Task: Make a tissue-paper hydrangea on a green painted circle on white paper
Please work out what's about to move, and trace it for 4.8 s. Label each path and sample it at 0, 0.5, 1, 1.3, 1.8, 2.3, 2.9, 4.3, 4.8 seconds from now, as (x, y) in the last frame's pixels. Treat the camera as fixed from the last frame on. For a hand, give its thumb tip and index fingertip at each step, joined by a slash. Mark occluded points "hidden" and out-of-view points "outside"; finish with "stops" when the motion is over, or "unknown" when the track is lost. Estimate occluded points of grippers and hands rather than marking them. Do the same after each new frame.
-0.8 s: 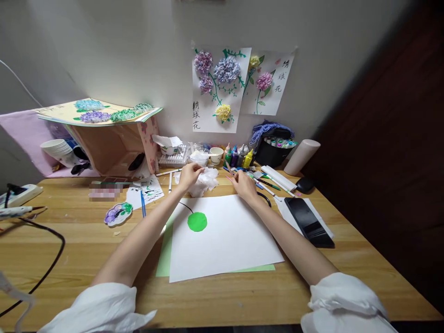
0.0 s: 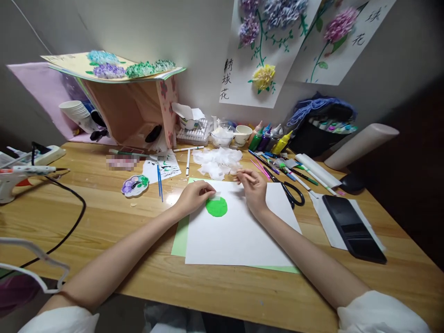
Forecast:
wooden craft stick: (244, 179) (245, 190) (233, 192) (232, 190) (232, 192) (233, 191) (233, 191) (241, 184) (250, 174)
left hand: (215, 192)/(215, 195) (215, 195)/(214, 198) (215, 194)/(215, 197) (216, 192)/(214, 197) (215, 193)/(214, 197) (215, 193)/(215, 197) (215, 193)/(215, 197) (210, 186)/(212, 192) (215, 172)/(214, 171)
right hand: (239, 174)/(239, 172) (250, 185)/(243, 195) (235, 187)/(232, 197) (234, 185)/(230, 197) (234, 188)/(230, 198) (236, 186)/(232, 197) (235, 188)/(231, 198) (251, 176)/(243, 186) (259, 166)/(249, 175)

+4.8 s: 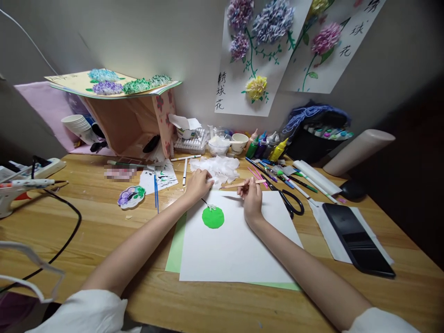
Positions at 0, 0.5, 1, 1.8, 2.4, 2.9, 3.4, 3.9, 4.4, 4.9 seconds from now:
wooden craft stick: (246, 183) (245, 184) (244, 185) (234, 185) (247, 179) (236, 197) (226, 212) (223, 209) stops
white tissue piece: hidden (207, 173) (207, 169) (217, 186) (209, 196) (210, 214) (210, 214) (210, 212) (211, 210) (210, 209)
left hand: (212, 181)/(211, 180) (205, 172)/(207, 172) (208, 172)/(207, 167) (219, 184)/(216, 188) (209, 193)/(207, 196) (207, 212)/(206, 215) (207, 209)/(206, 210) stops
right hand: (254, 176)/(245, 184) (253, 176)/(244, 185) (251, 177)/(242, 185) (224, 190)/(231, 185) (237, 183)/(242, 178) (236, 197)/(231, 202) (225, 211)/(220, 219) (222, 208)/(219, 217) (223, 201)/(223, 214) (222, 204)/(222, 215)

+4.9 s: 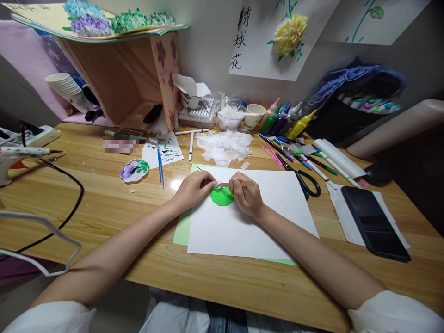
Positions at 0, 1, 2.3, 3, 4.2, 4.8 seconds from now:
wooden craft stick: (235, 184) (238, 182) (237, 180) (249, 176) (261, 166) (261, 166)
left hand: (216, 183)/(215, 185) (216, 183)/(214, 186) (216, 183)/(215, 186) (215, 180)/(215, 185) (217, 155)/(214, 152) (217, 152)/(212, 154)
right hand: (234, 181)/(233, 193) (237, 177)/(234, 191) (235, 176)/(233, 192) (253, 171)/(244, 184) (267, 158)/(254, 169) (268, 159)/(254, 169)

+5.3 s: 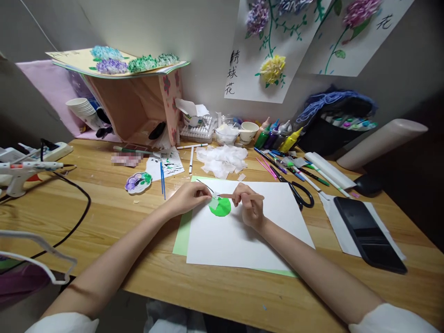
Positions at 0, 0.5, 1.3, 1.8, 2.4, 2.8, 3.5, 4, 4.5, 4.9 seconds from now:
wooden craft stick: (241, 196) (229, 202) (230, 197) (230, 194) (230, 195) (233, 194) (236, 169) (237, 169) (242, 182) (228, 202)
white tissue piece: hidden hidden hidden hidden hidden hidden (229, 172) (226, 172) (232, 179) (216, 205)
left hand: (211, 198)/(211, 200) (210, 195)/(211, 197) (211, 195)/(213, 194) (213, 195)/(214, 191) (212, 195)/(214, 190) (213, 193)/(214, 190) (209, 187)/(211, 191) (205, 185)/(208, 186) (205, 186)/(208, 184) (216, 200)/(214, 205)
right hand: (242, 194)/(237, 205) (226, 203)/(223, 209) (231, 193)/(229, 205) (229, 191)/(228, 204) (230, 191)/(228, 205) (234, 189)/(231, 204) (232, 177)/(229, 177) (234, 175)/(231, 176) (237, 186)/(238, 184) (225, 208)/(223, 207)

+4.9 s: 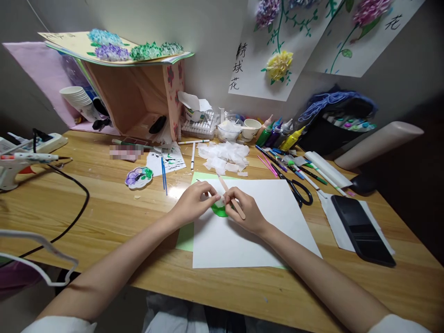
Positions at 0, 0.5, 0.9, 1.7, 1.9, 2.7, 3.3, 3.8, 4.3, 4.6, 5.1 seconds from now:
wooden craft stick: (232, 198) (237, 207) (238, 201) (236, 208) stops
white tissue piece: (219, 201) (207, 211) (211, 206) (215, 202) stops
left hand: (220, 196)/(217, 201) (211, 206)/(208, 208) (213, 199)/(211, 201) (215, 195)/(214, 196) stops
right hand: (228, 205)/(227, 203) (244, 199)/(233, 213) (241, 194)/(231, 207) (238, 200)/(232, 214) (237, 197)/(233, 212) (236, 201)/(233, 214) (235, 202)/(231, 215) (241, 197)/(235, 213) (237, 198)/(232, 213) stops

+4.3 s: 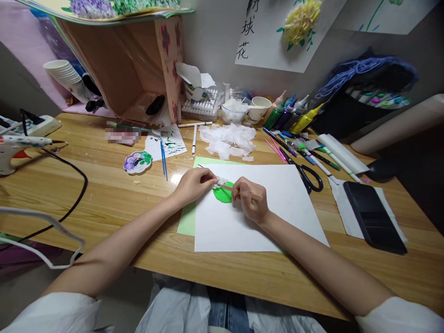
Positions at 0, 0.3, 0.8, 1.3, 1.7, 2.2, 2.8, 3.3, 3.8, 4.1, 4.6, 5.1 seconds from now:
wooden craft stick: (239, 191) (239, 190) (240, 192) (241, 192) (250, 188) (261, 170) (262, 165) (260, 167) (250, 182) (240, 178) (237, 175) (240, 174)
white marker with black band: (194, 140) (194, 140) (194, 140) (194, 140) (194, 140) (194, 140) (194, 140) (193, 130) (192, 134) (193, 138) stops
left hand: (217, 180)/(216, 183) (218, 180)/(217, 182) (218, 180)/(217, 183) (218, 181)/(216, 183) (214, 171)/(213, 177) (210, 149)/(208, 147) (206, 139)/(205, 140) (208, 136)/(206, 139) (204, 145)/(203, 150) (202, 154)/(200, 157) (214, 170)/(212, 170) (213, 169)/(212, 170)
right hand: (242, 184)/(235, 199) (239, 181)/(235, 196) (240, 184)/(234, 199) (241, 183)/(235, 198) (256, 177)/(245, 191) (272, 159)/(260, 169) (272, 156)/(260, 164) (272, 155)/(259, 165) (258, 168)/(245, 185) (238, 166)/(234, 186) (236, 164)/(235, 183) (239, 163)/(237, 181)

